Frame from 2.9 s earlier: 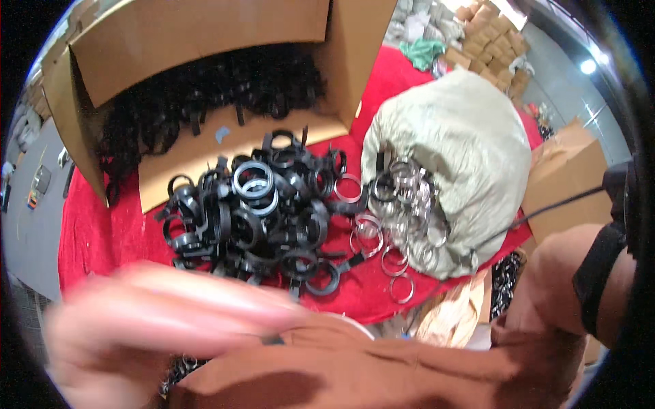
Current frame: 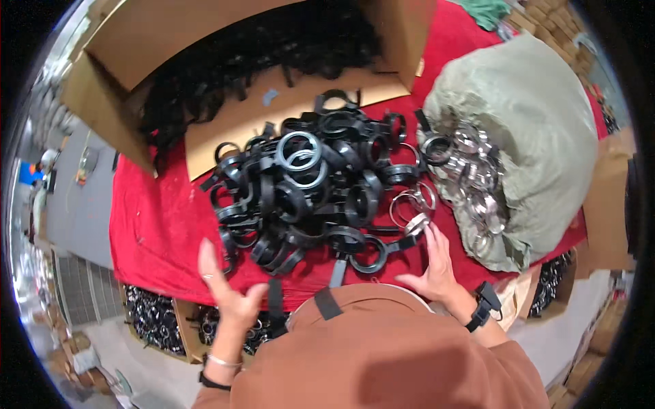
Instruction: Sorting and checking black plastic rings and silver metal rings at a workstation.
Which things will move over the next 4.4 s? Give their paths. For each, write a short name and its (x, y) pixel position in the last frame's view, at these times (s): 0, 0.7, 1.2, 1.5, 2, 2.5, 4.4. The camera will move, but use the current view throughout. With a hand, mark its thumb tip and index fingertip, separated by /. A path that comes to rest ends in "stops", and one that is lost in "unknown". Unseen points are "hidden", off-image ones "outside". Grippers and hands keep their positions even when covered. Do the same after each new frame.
pile of black plastic rings: (299, 194) (293, 191) (288, 176) (284, 175) (285, 165) stops
left hand: (256, 290)/(198, 246) (301, 261)/(237, 241) (260, 254)/(221, 228) (242, 277)/(209, 262) (293, 243)/(243, 222) (266, 251)/(226, 229) (454, 278)/(456, 276)
right hand: (403, 271)/(432, 222) (337, 263)/(353, 213) (338, 251)/(341, 204) (332, 278)/(343, 245) (297, 242)/(319, 217) (351, 268)/(366, 255) (439, 238)/(435, 234)

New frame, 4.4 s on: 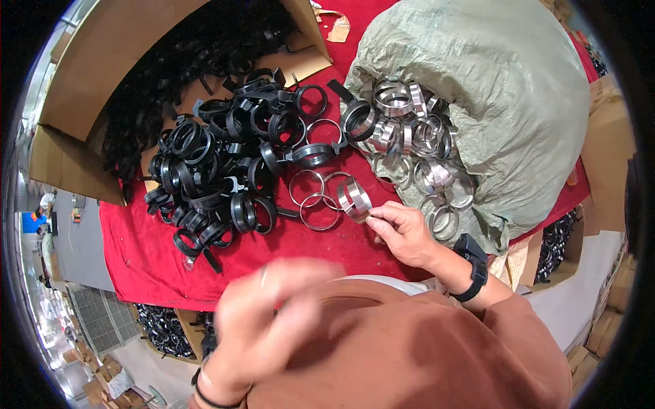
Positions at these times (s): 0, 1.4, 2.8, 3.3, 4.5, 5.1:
silver metal ring: hidden hidden (346, 197) (293, 227) hidden hidden
left hand: (313, 303)/(326, 297) (325, 219)/(314, 195) (335, 203)/(339, 195) (267, 212)/(268, 210) (307, 252)/(306, 244) (321, 234)/(322, 215)
right hand: (370, 226)/(367, 220) (378, 125)/(380, 124) (357, 213)/(354, 201) (374, 150)/(378, 148) (331, 233)/(329, 234) (385, 125)/(390, 121)

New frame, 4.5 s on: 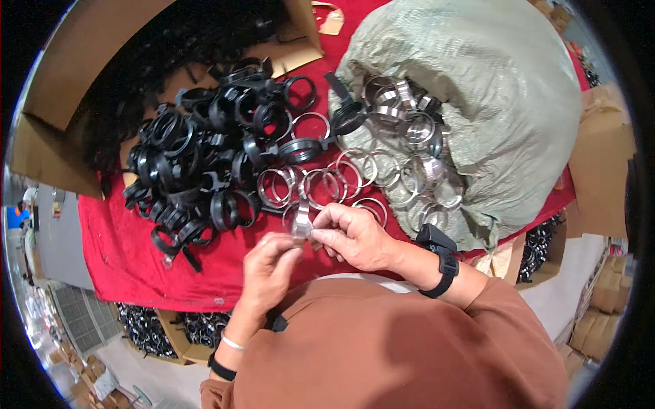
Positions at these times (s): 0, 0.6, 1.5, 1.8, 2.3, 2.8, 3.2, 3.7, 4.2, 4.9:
silver metal ring: hidden (359, 132) (324, 195) (303, 219) hidden hidden hidden hidden hidden hidden
silver metal ring: hidden hidden (381, 98) (379, 95) (361, 172) (314, 214) (312, 222) (311, 221) hidden hidden
bunch of silver metal rings: hidden hidden hidden hidden (386, 100) (386, 98) (380, 109) (376, 135) (379, 151) hidden
left hand: (294, 250)/(293, 242) (308, 232)/(309, 212) (302, 213)/(292, 187) (296, 218)/(284, 192) (328, 225)/(313, 185) (306, 214)/(305, 203) (310, 215)/(308, 202) (312, 168)/(317, 168) (308, 177)/(305, 171) (330, 197)/(326, 184)
right hand: (320, 231)/(318, 232) (377, 122)/(382, 118) (340, 170)/(342, 169) (390, 111)/(385, 105) (352, 197)/(338, 189) (392, 99)/(405, 95) (390, 107)/(387, 100) (360, 148)/(356, 148) (379, 157)/(376, 173) (420, 143)/(422, 142)

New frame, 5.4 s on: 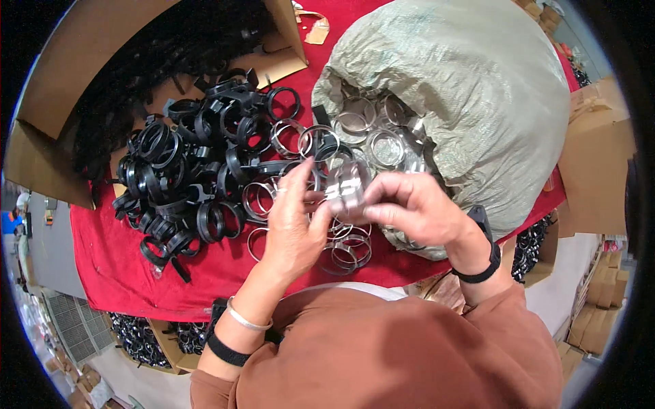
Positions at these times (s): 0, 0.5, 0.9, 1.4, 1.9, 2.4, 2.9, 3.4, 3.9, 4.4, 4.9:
bunch of silver metal rings: (348, 189) (334, 215) (295, 190) (314, 223) hidden hidden hidden hidden hidden hidden hidden
bunch of silver metal rings: hidden hidden hidden hidden (405, 176) (351, 179) (327, 190) (310, 188) hidden hidden hidden
left hand: (328, 207)/(315, 169) (318, 203)/(332, 203) (288, 197)/(298, 199) (291, 214)/(300, 227) (305, 205)/(303, 193) (325, 219)/(329, 214) (298, 221)/(296, 214) (293, 222)/(288, 193) (306, 231)/(302, 210) (271, 256)/(267, 236) (257, 280)/(244, 265)
right hand: (371, 211)/(365, 208) (338, 204)/(334, 199) (367, 165)/(374, 152) (334, 210)/(332, 208) (420, 179)/(419, 163) (377, 189)/(366, 183) (361, 219)/(356, 197) (398, 201)/(407, 189) (412, 256)/(417, 245) (408, 223)/(414, 195) (318, 273)/(316, 265)

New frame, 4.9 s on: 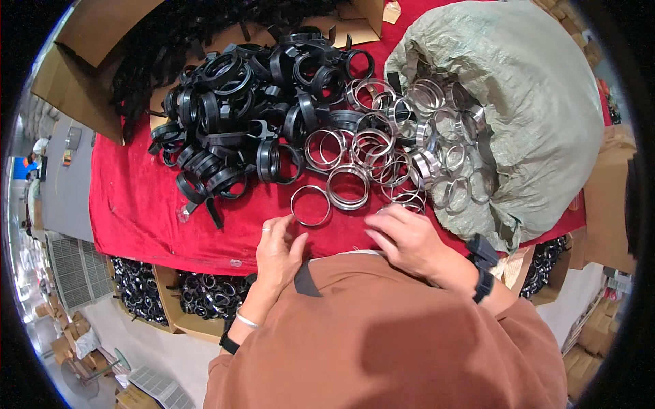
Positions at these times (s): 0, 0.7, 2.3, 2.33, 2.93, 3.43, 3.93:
black plastic ring with tab: hidden hidden (193, 185) (193, 186) (140, 212) (179, 213) (177, 219)
silver metal ring: (348, 186) (339, 198) (311, 220) (309, 220) (282, 209) (177, 228) (192, 222)
left hand: (299, 236)/(289, 218) (301, 212)/(309, 203) (221, 203)/(206, 198) (220, 201)/(206, 196) (137, 211)/(147, 202) (169, 202)/(196, 184) (176, 202)/(204, 183)
right hand: (375, 231)/(376, 223) (368, 205)/(361, 206) (318, 242)/(323, 191) (316, 242)/(320, 189) (294, 237)/(287, 180) (210, 236)/(175, 203) (211, 244)/(181, 190)

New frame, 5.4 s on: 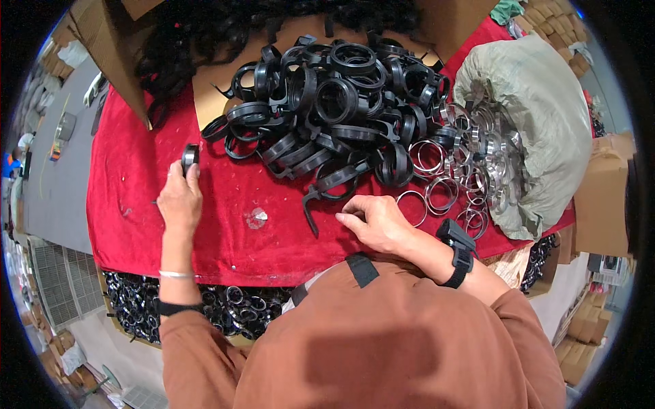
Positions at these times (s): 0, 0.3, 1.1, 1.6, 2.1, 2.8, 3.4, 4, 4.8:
black plastic ring with tab: (341, 181) (341, 181) (289, 191) (350, 208) (345, 276) (352, 188) (370, 189) (366, 221) (218, 142)
black plastic ring with tab: hidden hidden (329, 186) (329, 186) (329, 186) (329, 186) (329, 186) (329, 186) (328, 216)
silver metal ring: (410, 209) (410, 209) (406, 210) (403, 213) (402, 214) (410, 201) (373, 195) (368, 222) (218, 142)
left hand: (193, 170)/(184, 167) (192, 166)/(183, 161) (287, 208)/(289, 205) (304, 194)/(341, 203) (311, 268)/(332, 267) (311, 194)/(326, 178) (341, 195)/(349, 171) (354, 235)/(358, 225) (328, 244)/(335, 223)
right hand: (344, 216)/(349, 212) (388, 225)/(394, 213) (401, 229)/(413, 198) (391, 230)/(406, 195) (394, 232)/(409, 195) (402, 228)/(415, 179) (369, 229)/(381, 167) (387, 174)/(374, 206) (379, 206)/(362, 207)

